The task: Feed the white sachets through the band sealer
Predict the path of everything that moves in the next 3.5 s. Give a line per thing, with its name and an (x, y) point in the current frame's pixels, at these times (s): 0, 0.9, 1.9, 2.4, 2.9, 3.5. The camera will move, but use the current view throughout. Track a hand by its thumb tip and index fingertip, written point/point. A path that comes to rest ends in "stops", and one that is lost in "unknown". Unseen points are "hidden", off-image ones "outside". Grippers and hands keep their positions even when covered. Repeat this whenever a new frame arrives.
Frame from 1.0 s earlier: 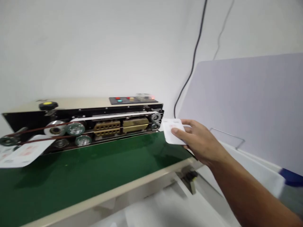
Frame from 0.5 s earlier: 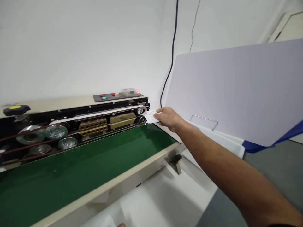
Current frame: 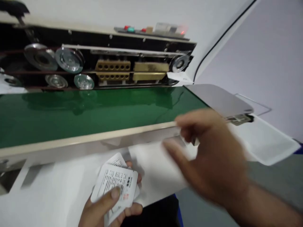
white sachet with red print: (115, 187) (134, 176) (216, 91) (189, 81) (174, 83) (174, 83)
white sachet with red print: hidden hidden hidden hidden (120, 197) (122, 191)
left hand: (120, 186)/(124, 168) (116, 179)/(123, 165) unknown
right hand: (167, 132)/(176, 117) (137, 181)/(136, 167) (224, 90)/(225, 92) (191, 79)/(191, 81) (137, 179)/(147, 148) (130, 189)/(133, 161)

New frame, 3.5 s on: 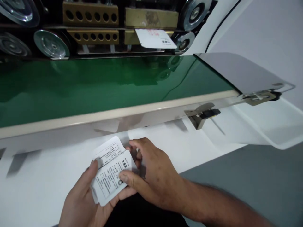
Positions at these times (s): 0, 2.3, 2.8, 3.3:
white sachet with red print: (115, 177) (221, 93) (225, 40) (204, 25)
stack of white sachets: (109, 165) hidden hidden (118, 166)
right hand: (124, 175)/(128, 146) (241, 89)/(231, 83) (233, 34)/(234, 32) (196, 53)/(215, 33)

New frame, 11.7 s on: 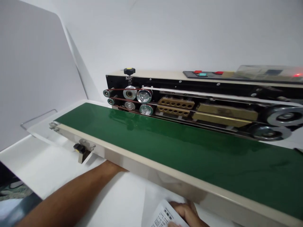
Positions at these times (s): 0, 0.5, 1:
left hand: (131, 144)/(134, 143) (135, 150)/(134, 148) outside/(137, 223)

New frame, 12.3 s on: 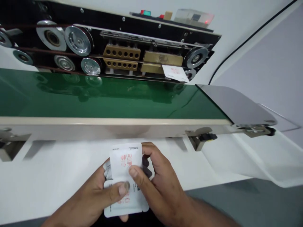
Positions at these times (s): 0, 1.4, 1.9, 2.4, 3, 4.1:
stack of white sachets: (125, 188) hidden hidden (114, 161) (112, 162) hidden
white sachet with red print: (126, 163) (234, 99) (206, 78) (184, 73) stops
white sachet with red print: hidden hidden hidden (121, 176) (131, 165) (213, 132)
right hand: (136, 166)/(133, 152) (250, 91)/(261, 74) (209, 72)/(221, 63) (138, 177)/(160, 153) (138, 159)/(151, 141) (227, 126)/(230, 100)

